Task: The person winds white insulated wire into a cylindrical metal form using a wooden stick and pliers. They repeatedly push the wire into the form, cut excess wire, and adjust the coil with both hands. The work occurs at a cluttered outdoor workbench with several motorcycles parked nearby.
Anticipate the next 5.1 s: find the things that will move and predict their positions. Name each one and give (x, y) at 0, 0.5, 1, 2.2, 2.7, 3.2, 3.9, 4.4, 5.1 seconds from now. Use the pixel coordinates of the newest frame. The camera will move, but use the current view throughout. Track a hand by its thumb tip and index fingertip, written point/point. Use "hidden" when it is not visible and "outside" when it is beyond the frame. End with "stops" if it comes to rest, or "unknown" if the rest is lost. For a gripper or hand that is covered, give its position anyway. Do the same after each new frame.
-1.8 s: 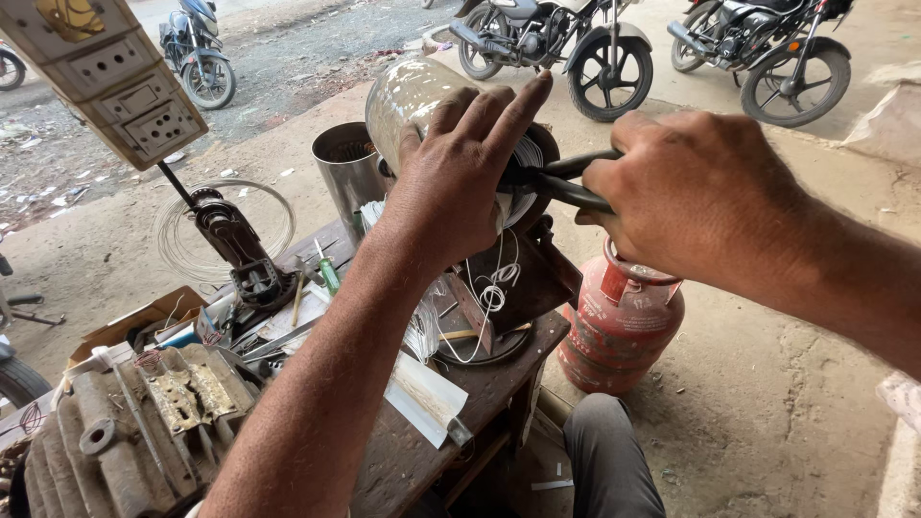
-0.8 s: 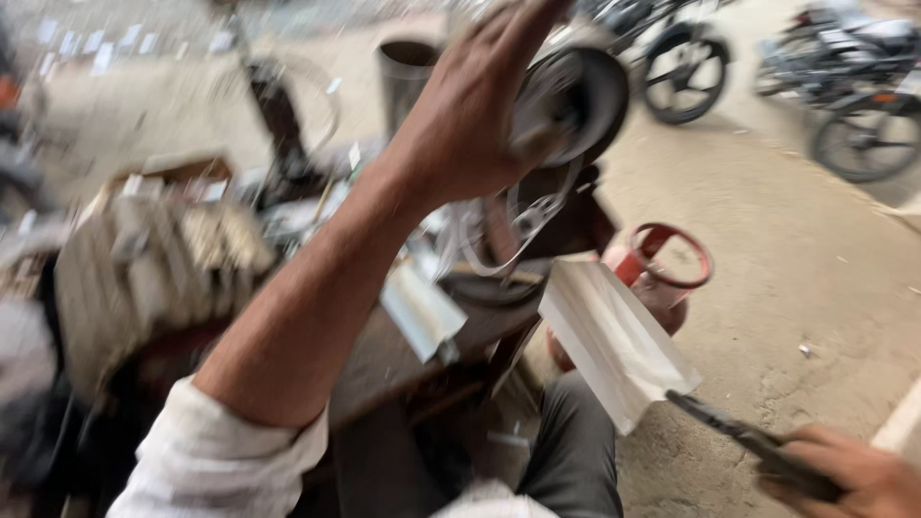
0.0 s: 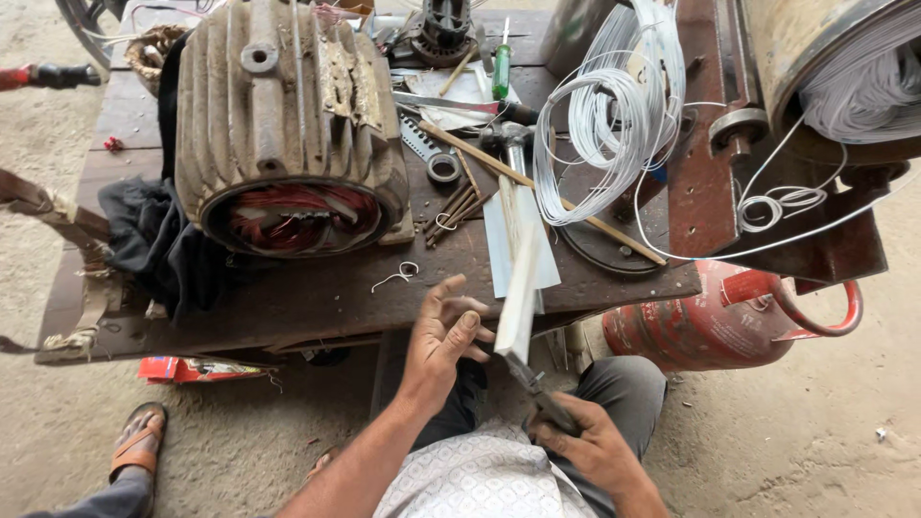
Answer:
dark metal pliers: (541, 397) (540, 394) (596, 309) (574, 239) stops
folded white insulation sheet: (521, 288) (499, 239) (522, 246) (511, 219) stops
metal cylinder with white wire windings: (842, 65) (842, 65) (842, 65) (842, 65) outside outside outside outside outside
left hand: (475, 318)/(466, 280) (506, 273)/(467, 208) (552, 305)/(523, 241) outside (862, 65)/outside (830, 13)/outside (894, 2)/outside (864, 17)/outside (850, 8)/outside
right hand: (538, 434)/(536, 430) (545, 432)/(537, 421) (610, 348)/(609, 317) (915, 162)/outside (883, 159)/(897, 106) (859, 171)/(907, 89) (919, 163)/outside (895, 144)/(871, 97) (865, 129)/(858, 102)

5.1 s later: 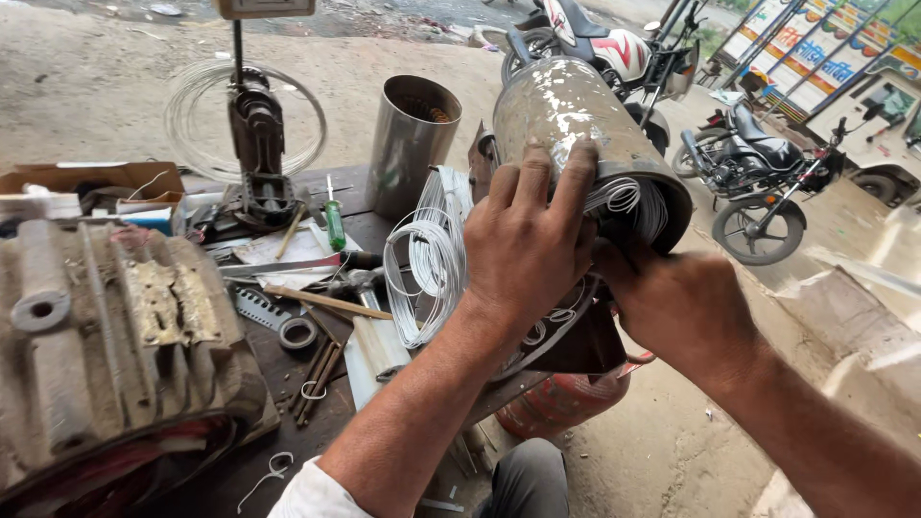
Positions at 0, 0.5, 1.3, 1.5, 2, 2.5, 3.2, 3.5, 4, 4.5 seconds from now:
short brown wooden wedge: hidden hidden hidden hidden hidden (343, 366) (548, 448) (593, 433) (628, 251) (605, 240)
left hand: (581, 222)/(584, 143) (584, 219)/(586, 144) (593, 223)/(594, 149) (590, 235)/(554, 159) (313, 516)/(303, 493) (334, 380)/(330, 339) (502, 459)/(511, 429) (581, 460)/(592, 430) (564, 406)/(569, 333) (558, 378)/(561, 335)
right hand: (615, 276)/(605, 261) (644, 288)/(660, 247) (621, 275)/(636, 258) (610, 269)/(631, 261) (569, 467)/(573, 442) outside (581, 508)/(599, 441) (623, 495)/(644, 477) (659, 281)/(677, 283) (661, 291)/(642, 288)

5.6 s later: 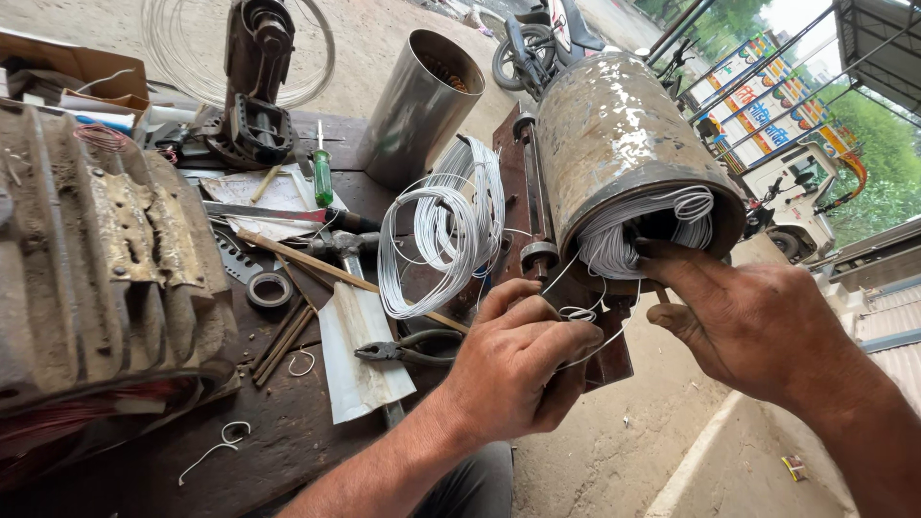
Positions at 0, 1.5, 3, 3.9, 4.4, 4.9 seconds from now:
long flat wooden stick: (350, 281) (350, 281) (387, 311) (486, 459) outside outside
left hand: (579, 359)/(597, 336) (589, 369)/(604, 335) (368, 467)/(360, 438) (386, 423)/(383, 393) (613, 486)/(624, 438) (616, 394)/(613, 363)
right hand: (646, 322)/(646, 259) (645, 257)/(715, 239) (458, 341)/(463, 333) (569, 488)/(569, 455) outside (754, 513)/outside

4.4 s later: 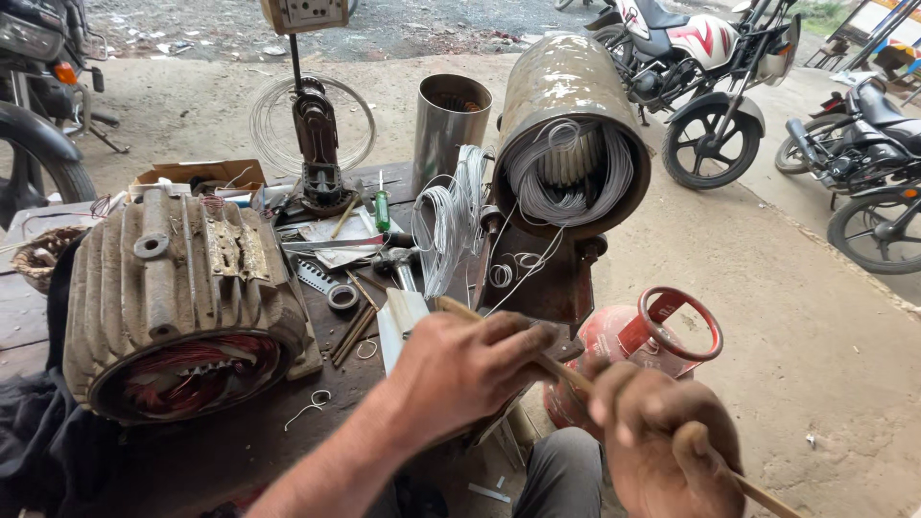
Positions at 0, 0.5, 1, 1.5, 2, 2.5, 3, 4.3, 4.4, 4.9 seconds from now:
long flat wooden stick: (590, 391) (718, 358) (694, 286) (673, 269) (656, 251) (715, 302) (662, 252) (711, 479) (676, 489) (417, 391)
left hand: (544, 372)/(544, 327) (556, 300)/(554, 276) (574, 293)/(568, 277) (585, 158)/(619, 82) (573, 157)/(628, 90) (584, 158)/(635, 97) (577, 163)/(622, 100) (516, 174)/(491, 94) (444, 236)/(405, 162) (263, 498)/(263, 461)
right hand: (719, 471)/(667, 405) (768, 423)/(761, 429) (728, 399)/(776, 373) (783, 342)/(778, 331) (774, 312)/(798, 301) (748, 356)/(734, 328) (691, 317)/(676, 290) (742, 461)/(734, 466) (639, 473)/(630, 456) (438, 450)/(440, 418)

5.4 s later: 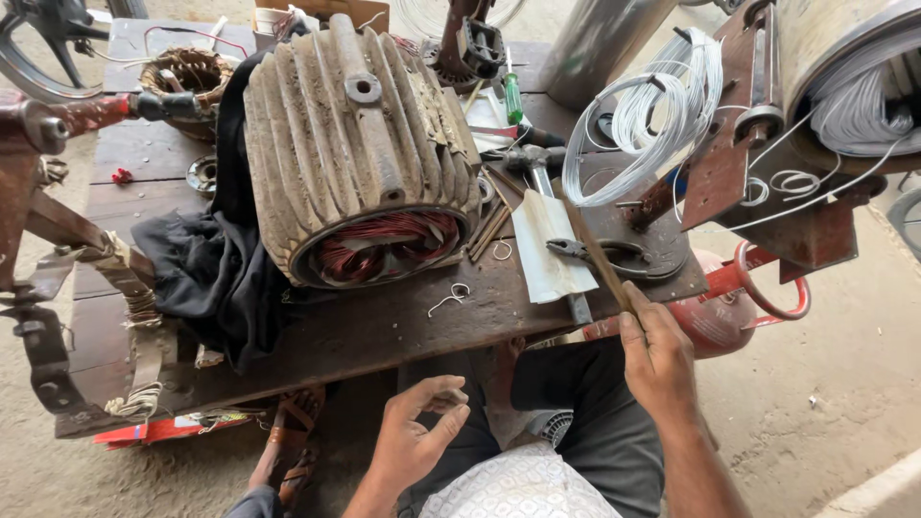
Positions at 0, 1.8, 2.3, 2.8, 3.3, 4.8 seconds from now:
long flat wooden stick: (602, 262) (542, 182) stops
metal cylinder with white wire windings: (856, 79) (856, 79) (856, 79) (883, 29) (910, 27) outside
right hand: (625, 315)/(628, 284) (772, 279)/(795, 267) outside outside outside (835, 173)/(850, 132)

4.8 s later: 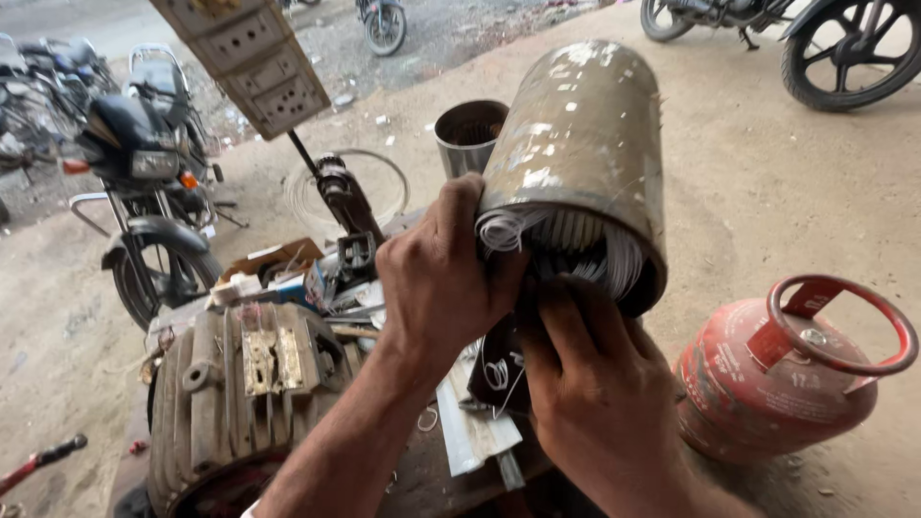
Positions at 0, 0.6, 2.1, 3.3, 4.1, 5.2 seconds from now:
metal cylinder with white wire windings: (576, 173) (553, 251) (553, 251) (594, 210) (563, 192) (518, 185)
short brown wooden wedge: hidden hidden outside (559, 481) (568, 339) (534, 295)
left hand: (532, 233)/(479, 182) (420, 367)/(411, 325) (443, 492)/(431, 449) (660, 190)/(704, 209) (509, 226)/(529, 183) (509, 225)/(510, 175)
right hand: (541, 354)/(533, 309) (642, 470)/(666, 419) outside/(546, 508) (671, 499)/(650, 461) (602, 387)/(621, 384) (555, 330)/(559, 324)

